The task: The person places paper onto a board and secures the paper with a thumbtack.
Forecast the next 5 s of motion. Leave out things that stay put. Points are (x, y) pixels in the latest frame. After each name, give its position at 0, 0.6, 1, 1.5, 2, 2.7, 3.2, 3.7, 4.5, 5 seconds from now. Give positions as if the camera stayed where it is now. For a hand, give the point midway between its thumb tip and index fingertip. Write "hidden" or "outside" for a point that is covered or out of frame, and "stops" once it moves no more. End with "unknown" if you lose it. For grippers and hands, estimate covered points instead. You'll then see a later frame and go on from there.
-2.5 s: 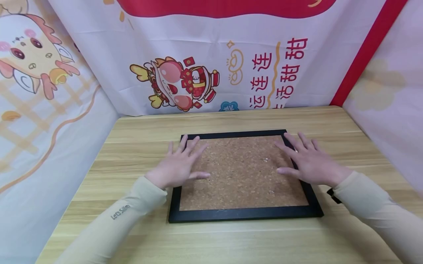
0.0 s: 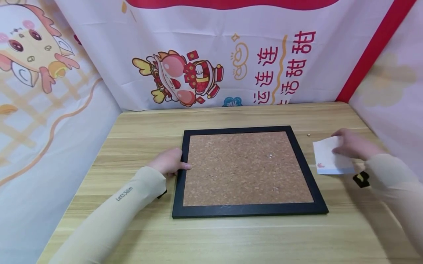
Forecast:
white note paper with blue edge: (333, 156) (333, 137) (298, 151) (269, 163) (253, 166) (249, 169) stops
left hand: (184, 167) (184, 167) (191, 146) (234, 157) (241, 166) (234, 173) (230, 165) (235, 166) stops
right hand: (331, 144) (337, 124) (299, 136) (267, 147) (251, 147) (251, 151) (247, 151) (247, 153) (281, 124) (310, 133)

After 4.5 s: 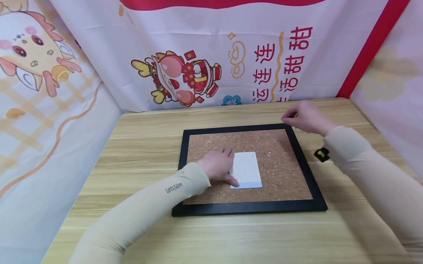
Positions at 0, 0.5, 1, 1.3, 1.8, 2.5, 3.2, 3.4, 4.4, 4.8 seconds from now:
small metal thumbtack: (308, 132) (308, 132) (308, 132) (306, 132) (304, 132) (297, 130) (256, 142) (250, 146) (241, 163) (240, 164)
right hand: (278, 122) (309, 130) (306, 132) (305, 133) (303, 133) (294, 130) (256, 143) (248, 148) (236, 166) (235, 168)

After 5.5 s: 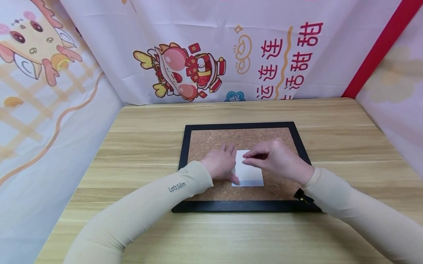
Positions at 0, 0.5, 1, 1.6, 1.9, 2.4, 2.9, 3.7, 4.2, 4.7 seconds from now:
small metal thumbtack: (244, 159) (250, 149) (247, 146) (244, 156) stops
right hand: (241, 162) (247, 152) (245, 147) (241, 153) stops

